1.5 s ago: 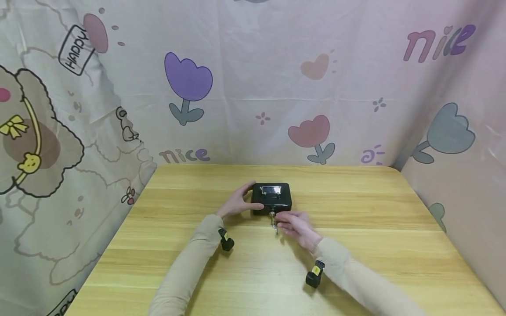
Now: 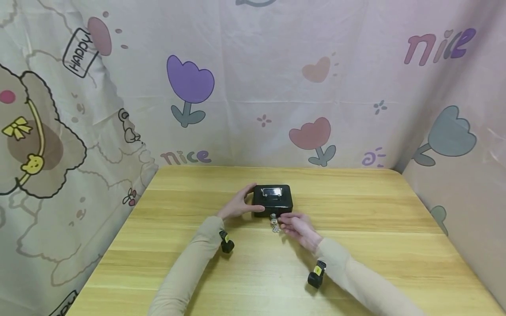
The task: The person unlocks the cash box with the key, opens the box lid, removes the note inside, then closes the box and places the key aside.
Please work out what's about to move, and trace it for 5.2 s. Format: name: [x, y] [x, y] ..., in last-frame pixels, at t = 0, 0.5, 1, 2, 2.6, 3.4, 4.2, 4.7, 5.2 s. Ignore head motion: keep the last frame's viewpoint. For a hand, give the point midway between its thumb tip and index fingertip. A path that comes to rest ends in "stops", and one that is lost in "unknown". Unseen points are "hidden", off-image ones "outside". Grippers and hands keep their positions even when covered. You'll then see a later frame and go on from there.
right hand: [277, 220] [286, 208] [284, 201] [287, 196] [289, 187] [289, 184] [287, 184] [287, 187] [282, 192]

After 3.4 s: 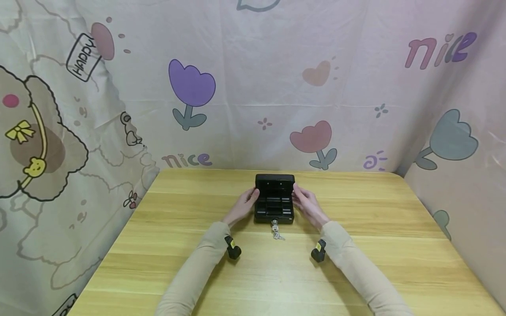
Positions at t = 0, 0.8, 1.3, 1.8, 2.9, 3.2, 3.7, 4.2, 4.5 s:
left hand: [251, 189] [257, 197] [255, 205] [256, 208] unknown
right hand: [290, 187] [288, 188] [287, 190] [283, 195] [269, 209] [269, 210] [270, 210] stops

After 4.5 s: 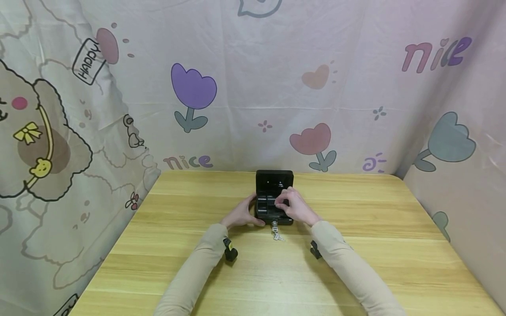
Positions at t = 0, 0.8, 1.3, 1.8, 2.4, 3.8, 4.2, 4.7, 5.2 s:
black plastic coin tray: [274, 206] [298, 197] [312, 197] [320, 196] stops
right hand: [271, 207] [297, 202] [311, 201] [318, 199] [315, 201] [306, 195] [296, 198] [282, 203] [276, 204]

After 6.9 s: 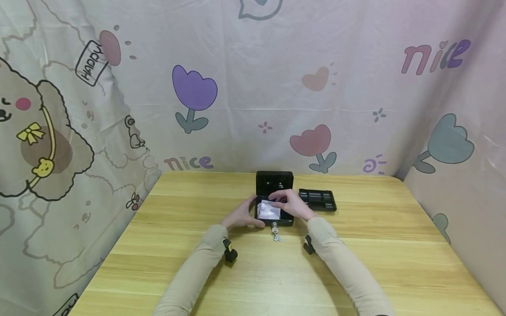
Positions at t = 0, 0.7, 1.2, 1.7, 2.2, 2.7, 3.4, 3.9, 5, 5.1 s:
folded purple banknote: [269, 210] [270, 210] [272, 207] [277, 203] [289, 210] [303, 220] [311, 227] stops
right hand: [265, 203] [260, 203] [264, 200] [270, 195] [282, 203] [295, 213] [305, 222] stops

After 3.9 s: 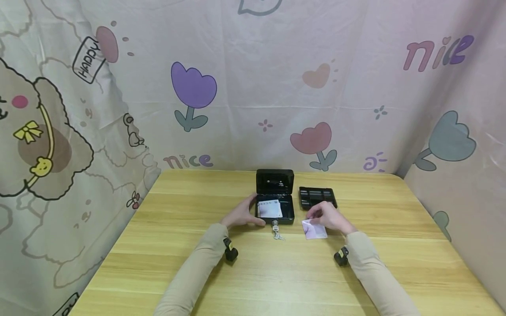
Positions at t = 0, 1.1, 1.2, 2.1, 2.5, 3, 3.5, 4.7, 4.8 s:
right hand: [306, 222] [307, 222] [307, 222] [304, 216] [298, 211] [286, 207] [272, 207] [264, 206] [264, 206]

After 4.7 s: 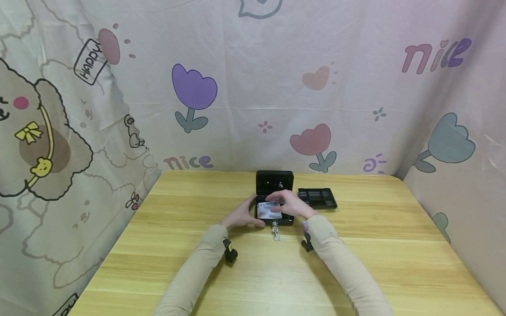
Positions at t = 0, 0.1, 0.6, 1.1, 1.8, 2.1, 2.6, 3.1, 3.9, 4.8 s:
folded pale blue banknote: [269, 211] [269, 211] [269, 211] [271, 210] [273, 211] [274, 210] [275, 207] [277, 203] [301, 211] [331, 224]
right hand: [264, 207] [263, 207] [262, 208] [262, 206] [262, 205] [263, 205] [264, 199] [269, 193] [293, 201] [322, 216]

